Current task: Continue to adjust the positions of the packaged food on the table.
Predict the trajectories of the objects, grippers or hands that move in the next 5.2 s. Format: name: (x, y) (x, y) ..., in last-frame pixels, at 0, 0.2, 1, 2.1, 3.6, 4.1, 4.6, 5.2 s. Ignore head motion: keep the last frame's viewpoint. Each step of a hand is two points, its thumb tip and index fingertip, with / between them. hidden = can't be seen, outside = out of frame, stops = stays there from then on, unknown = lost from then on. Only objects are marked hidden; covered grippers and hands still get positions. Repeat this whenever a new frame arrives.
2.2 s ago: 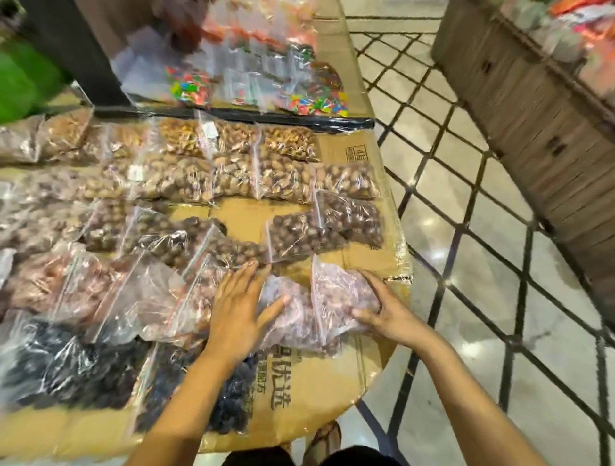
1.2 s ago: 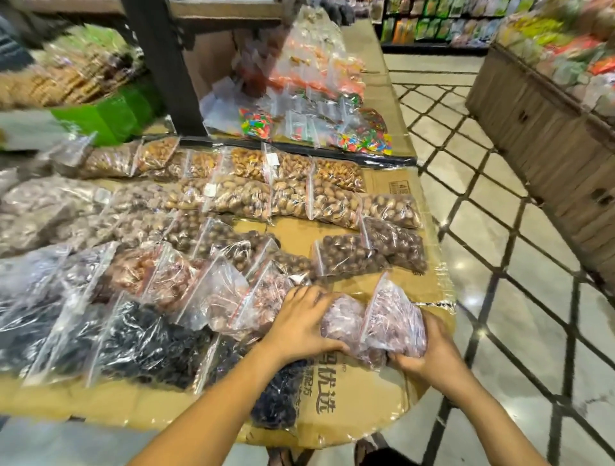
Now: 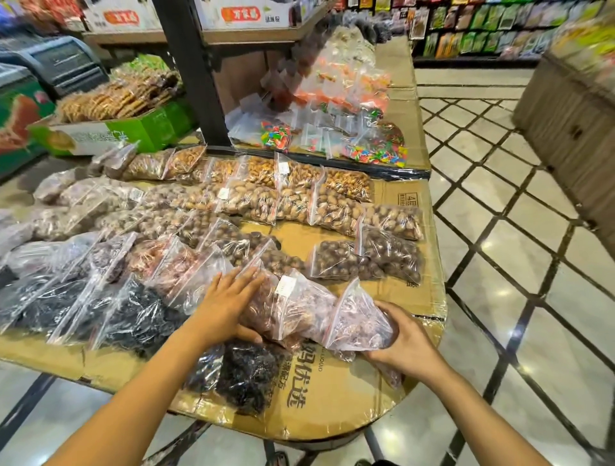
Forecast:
bag of pale pink dried fruit: (358, 324) (361, 323) (363, 326) (371, 316) (371, 316) (352, 323) (330, 310) (354, 314)
bag of pink dried fruit with white label: (306, 309) (306, 309) (306, 309) (306, 309) (290, 305) (304, 314) (292, 307) (297, 303)
bag of reddish dried fruit: (258, 303) (258, 298) (254, 299) (235, 294) (239, 290) (233, 289) stops
part-filled bag of pink dried fruit: (200, 283) (200, 283) (200, 283) (183, 278) (217, 265) (200, 281) stops
bag of black dried fruit: (238, 373) (238, 373) (238, 373) (238, 373) (238, 373) (238, 373) (238, 373) (228, 367)
left hand: (267, 341)/(264, 269) (270, 333)/(271, 263) (233, 308)/(222, 251) (187, 248)/(185, 240) (230, 267)/(220, 260) (304, 331)/(309, 273) (299, 344)/(295, 266) (186, 363)/(165, 358)
right hand: (364, 358)/(370, 303) (362, 355)/(367, 295) (312, 331)/(339, 260) (223, 258)/(225, 256) (287, 346)/(308, 264) (343, 349)/(364, 300) (322, 338)/(342, 291) (231, 396)/(245, 333)

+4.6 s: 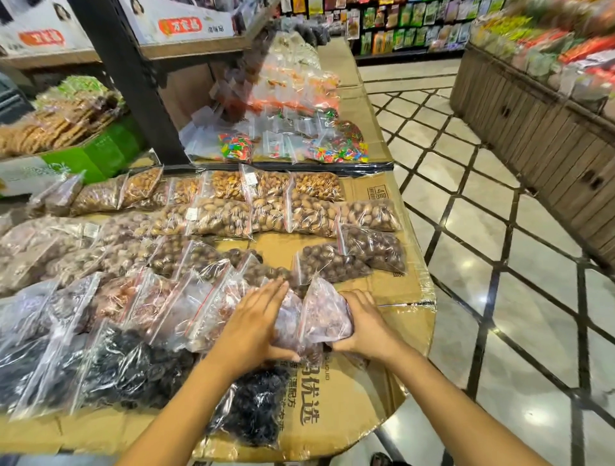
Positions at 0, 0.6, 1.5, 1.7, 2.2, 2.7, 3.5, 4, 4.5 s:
bag of black dried fruit: (250, 404) (234, 396) (230, 400) (192, 379) (191, 380) (177, 380) (176, 387) stops
bag of black dried fruit: (133, 368) (133, 368) (154, 356) (142, 348) (125, 349) (119, 356) (129, 367) stops
left hand: (304, 357)/(285, 278) (185, 405)/(159, 406) (131, 387)/(106, 371) (107, 373)/(105, 348) (152, 394)/(138, 345) (136, 399)/(124, 355) outside outside outside
right hand: (325, 346)/(334, 294) (242, 430)/(244, 358) (213, 460)/(229, 383) (170, 439)/(199, 355) (174, 427)/(212, 350) (148, 437)/(202, 351) outside/(7, 348) outside outside

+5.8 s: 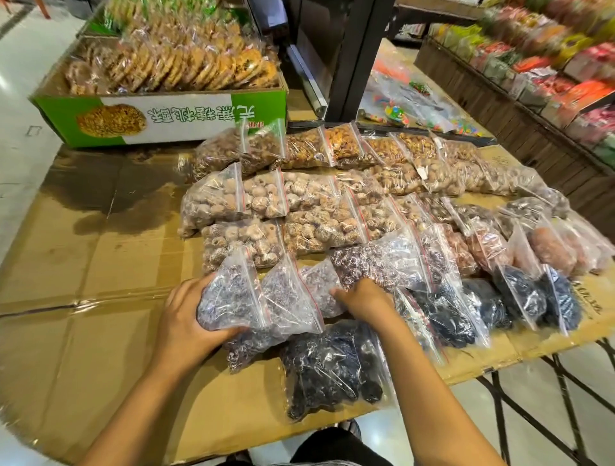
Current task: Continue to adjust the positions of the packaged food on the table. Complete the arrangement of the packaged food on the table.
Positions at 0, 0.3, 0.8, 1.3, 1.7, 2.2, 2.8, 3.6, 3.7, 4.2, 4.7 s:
bag of purple dried plums: (231, 298) (230, 296) (235, 290) (236, 290) (234, 292) (268, 271) (276, 270) (267, 281) stops
bag of purple dried plums: (279, 312) (279, 312) (279, 312) (281, 316) (286, 300) (315, 267) stops
bag of purple dried plums: (324, 286) (326, 280) (339, 266) (356, 256) stops
bag of round beige plums: (242, 245) (242, 245) (242, 245) (242, 245) (242, 245) (242, 245) (242, 245) (242, 245) (235, 242) (234, 243) (206, 195)
left hand: (249, 326)/(219, 272) (246, 324)/(222, 274) (252, 319)/(221, 274) (255, 320)/(220, 275) (251, 319)/(222, 274) (273, 295)/(255, 254) (285, 286)/(254, 234) (233, 229)/(196, 232) (232, 224)/(214, 241) (234, 226)/(220, 233) (174, 174)/(168, 180)
right hand: (331, 291)/(343, 308) (337, 280)/(346, 288) (366, 269)/(375, 278) (307, 307)/(332, 323) (313, 293)/(312, 295) (340, 275)/(340, 278) (363, 268)/(364, 270) (337, 228)/(351, 217) (339, 232)/(352, 218) (334, 233)/(358, 219) (263, 186)/(278, 183)

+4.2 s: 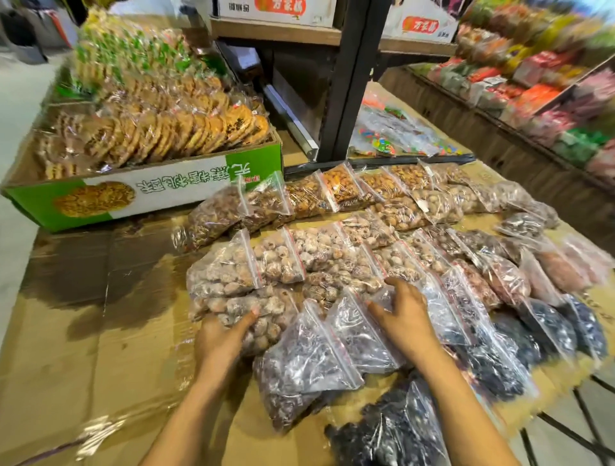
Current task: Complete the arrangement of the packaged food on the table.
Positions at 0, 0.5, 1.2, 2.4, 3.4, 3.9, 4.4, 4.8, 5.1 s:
bag of round beige plums: (252, 317) (225, 284) (282, 281) (292, 300) (318, 298) (303, 296) stops
bag of round beige plums: (221, 272) (224, 269) (229, 265) (238, 262) (251, 251) stops
bag of round beige plums with white label: (319, 246) (319, 246) (319, 246) (319, 246) (319, 246) (332, 239) (343, 235) (358, 233) (363, 225)
left hand: (255, 307)/(240, 315) (196, 280)/(187, 283) (246, 272)/(213, 254) (254, 281)/(215, 245) (330, 251)/(327, 243) (353, 240)/(326, 238) (352, 219)/(337, 221) (361, 212)/(343, 211) (312, 227)/(290, 239)
right hand: (365, 302)/(385, 279) (296, 278)/(305, 263) (308, 287)/(306, 279) (306, 283)/(325, 263) (382, 275)/(379, 278) stops

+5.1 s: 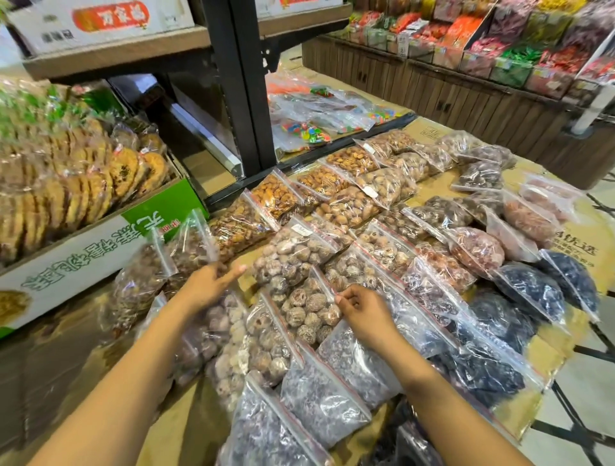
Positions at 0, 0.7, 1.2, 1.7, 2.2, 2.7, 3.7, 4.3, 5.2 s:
bag of dark prunes: outside outside outside outside outside outside outside outside (354, 454)
bag of round beige plums: (168, 336) (168, 336) (164, 362) (166, 337) (210, 292) (206, 300) stops
bag of round beige plums: (219, 322) (264, 263) (243, 276) (240, 284) (252, 266) (262, 272) stops
left hand: (245, 265)/(229, 284) (264, 216)/(259, 238) (178, 305)/(169, 279) (173, 369)/(159, 318) (217, 318)/(195, 274) (327, 463)/(268, 358) (456, 376)/(387, 319) outside outside
right hand: (336, 298)/(334, 304) (335, 299)/(335, 306) (256, 271)/(275, 256) (246, 272)/(275, 242) (254, 265)/(270, 246) (444, 311)/(461, 304) (455, 294)/(453, 295) (423, 423)/(406, 369) (451, 401)/(433, 382)

